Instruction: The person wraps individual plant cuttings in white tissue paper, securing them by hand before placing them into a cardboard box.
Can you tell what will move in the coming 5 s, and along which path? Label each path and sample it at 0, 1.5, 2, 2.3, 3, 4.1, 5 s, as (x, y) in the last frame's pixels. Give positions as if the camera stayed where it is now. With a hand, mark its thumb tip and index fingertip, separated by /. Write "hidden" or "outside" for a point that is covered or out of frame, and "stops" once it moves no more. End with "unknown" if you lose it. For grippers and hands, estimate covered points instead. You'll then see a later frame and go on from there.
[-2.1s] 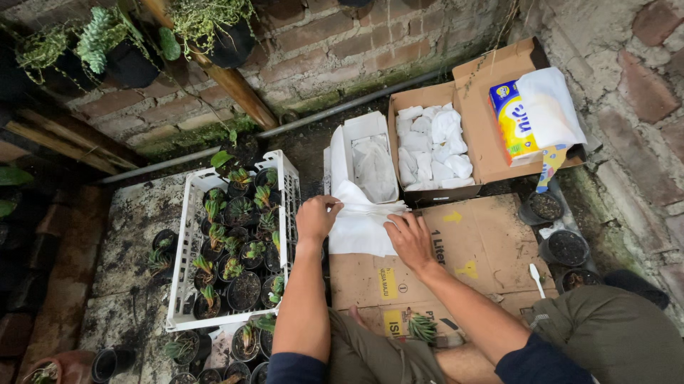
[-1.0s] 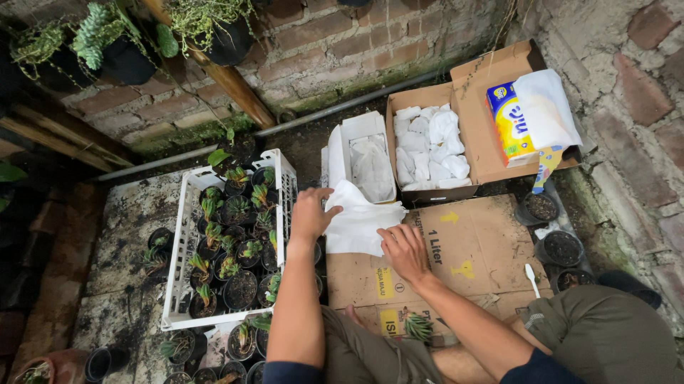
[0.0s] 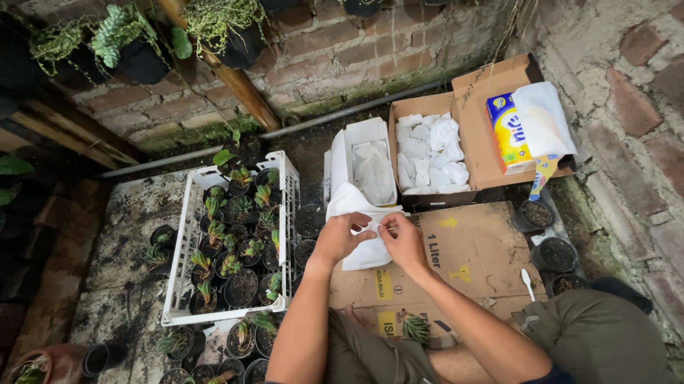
white tissue sheet: (369, 243) (477, 281) (483, 313) (473, 292) (460, 270) (465, 285) (477, 292)
green succulent cutting: (416, 329) (416, 329) (416, 329) (416, 329) (416, 329) hidden (462, 259)
left hand: (375, 235)/(370, 222) (365, 215)/(346, 201) (438, 271)/(432, 258) (418, 252)/(416, 247) (421, 276)/(420, 273) (418, 322)/(408, 321) (417, 297)/(413, 274)
right hand: (382, 228)/(382, 223) (463, 234)/(464, 228) (471, 257)/(471, 252) (488, 235)/(486, 227) (491, 267)/(489, 264) (487, 274)/(484, 260) (472, 277)/(466, 258)

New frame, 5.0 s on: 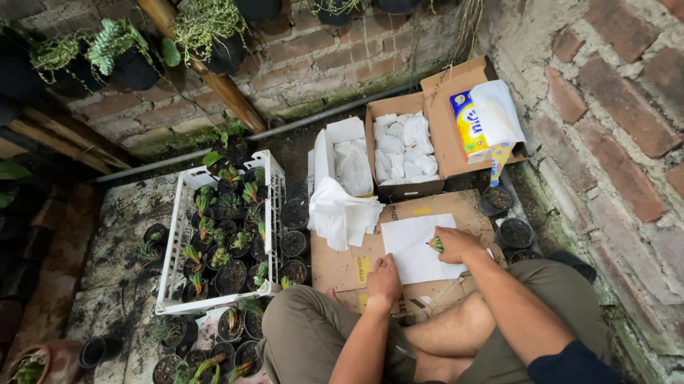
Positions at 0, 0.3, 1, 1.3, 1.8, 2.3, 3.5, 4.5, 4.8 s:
white tissue sheet: (419, 250) (419, 250) (419, 250) (419, 250) (419, 250) (419, 250) (419, 250) (411, 229) (407, 231)
green succulent cutting: (436, 244) (440, 237) (417, 243) (414, 248) (412, 251) (417, 252) (416, 268) (406, 267) (406, 267)
left hand: (392, 276)/(388, 256) (396, 272)/(398, 254) (407, 239)/(403, 234) (411, 245)/(404, 239) (409, 247)/(405, 243) (407, 254)/(403, 251) (403, 278)/(400, 273) (394, 270)/(396, 266) (394, 270)/(395, 268)
right hand: (441, 256)/(437, 240) (441, 247)/(441, 232) (411, 254)/(410, 240) (404, 267)/(407, 228) (403, 263)/(403, 247) (412, 258)/(404, 246) (416, 271)/(412, 263) (414, 280)/(410, 257) (413, 273)/(409, 257)

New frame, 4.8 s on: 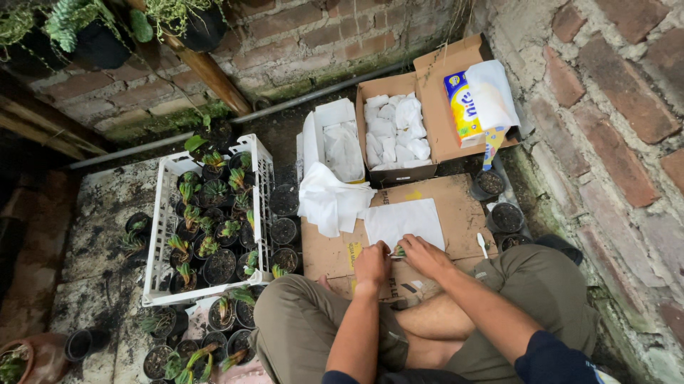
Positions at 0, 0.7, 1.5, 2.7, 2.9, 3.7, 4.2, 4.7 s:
white tissue sheet: (403, 224) (405, 225) (406, 227) (405, 225) (404, 225) (401, 222) (399, 236) (398, 242)
left hand: (386, 256)/(386, 254) (397, 256)/(397, 251) (406, 258)/(402, 254) (400, 244)/(398, 245) (396, 242)/(392, 243) (400, 251)/(392, 236) stops
right hand: (405, 259)/(401, 244) (406, 254)/(403, 242) (404, 249)/(401, 242) (408, 250)/(402, 243) (407, 246)/(398, 237) (407, 242)/(398, 231) (403, 249)/(399, 230) (407, 254)/(402, 240)

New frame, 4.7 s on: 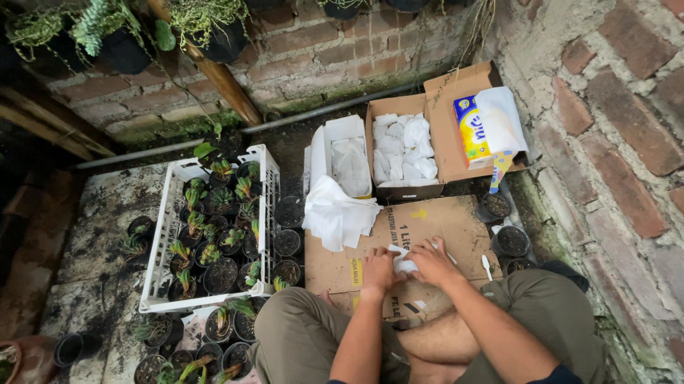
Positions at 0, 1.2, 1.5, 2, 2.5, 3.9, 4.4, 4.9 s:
white tissue sheet: (405, 261) (402, 257) (397, 253) (404, 249) (425, 284) (415, 278) (407, 252) (390, 245)
left hand: (405, 275)/(399, 256) (401, 265)/(388, 251) (400, 255)/(397, 262) (410, 244)/(405, 241) (431, 280)/(433, 279) (407, 256)/(406, 242) (406, 253)/(400, 240) (378, 244)/(377, 233)
right hand: (411, 273)/(407, 259) (405, 267)/(404, 252) (402, 263)/(404, 252) (410, 260)/(411, 248) (411, 254)/(400, 264) (410, 250)/(399, 235) (402, 265)/(413, 222) (407, 249)/(395, 251)

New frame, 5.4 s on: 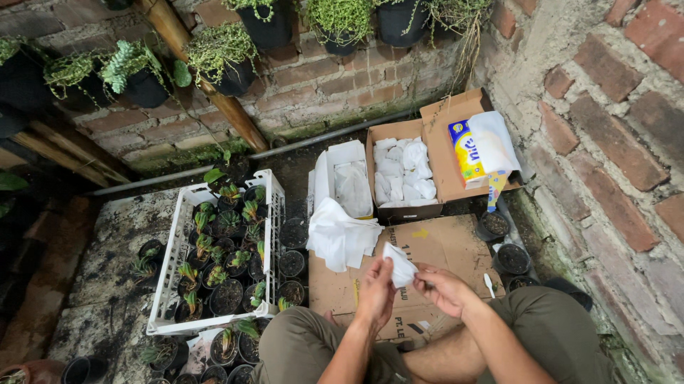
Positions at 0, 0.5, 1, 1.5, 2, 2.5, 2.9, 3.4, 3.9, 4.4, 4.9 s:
white tissue sheet: (399, 266) (412, 278) (402, 273) (411, 212) (397, 178) (406, 179) stops
left hand: (389, 261)/(396, 252) (408, 271)/(412, 265) (401, 269)/(396, 260) (383, 243)/(381, 240) (399, 252)/(404, 247) (397, 251)/(401, 247) (347, 231)/(366, 253) (310, 253)/(311, 240) (311, 250)/(312, 241) stops
right hand: (416, 277)/(408, 268) (418, 268)/(415, 262) (401, 287)/(395, 265) (403, 223)/(416, 207) (386, 180)/(389, 170) (389, 171)/(401, 153) (438, 221)/(448, 238) (482, 265)/(463, 229) (461, 246)/(448, 227) (471, 157)/(533, 146) (454, 173)/(511, 132)

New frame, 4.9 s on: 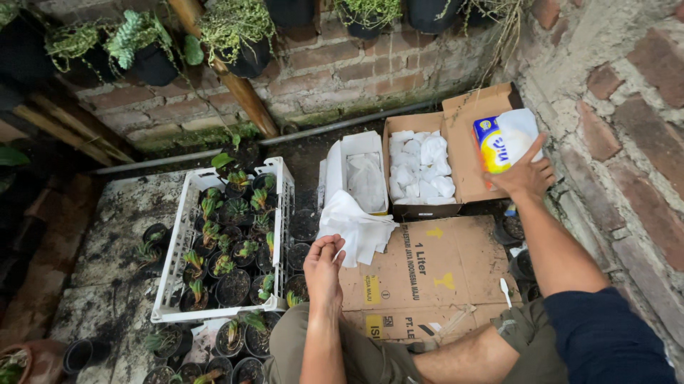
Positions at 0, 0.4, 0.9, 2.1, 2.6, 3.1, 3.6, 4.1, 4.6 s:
yellow and blue tissue pack: (499, 147) (505, 143) (496, 144) (439, 329) (451, 337) (451, 337) (451, 337) (447, 322) (452, 335)
white tissue sheet: hidden hidden hidden (436, 301) (459, 274) (587, 358) (569, 375) stops
white tissue sheet: hidden hidden hidden hidden hidden (527, 358) (527, 358) (459, 314) (535, 356)
left hand: (333, 247)/(334, 239) (333, 242)/(336, 238) (333, 246)/(336, 238) (418, 317)/(419, 291) (422, 281)/(420, 275) (530, 311)/(534, 314) (468, 293)/(459, 285) (409, 308)/(411, 300) (422, 303)/(431, 294)
right hand: (480, 175)/(547, 134) (485, 169)/(548, 131) (481, 168)/(539, 130) (453, 309)/(445, 296) (487, 280)/(493, 266) (650, 326)/(640, 324) (652, 342)/(682, 336) (451, 297)/(438, 285) (489, 276)/(484, 268)

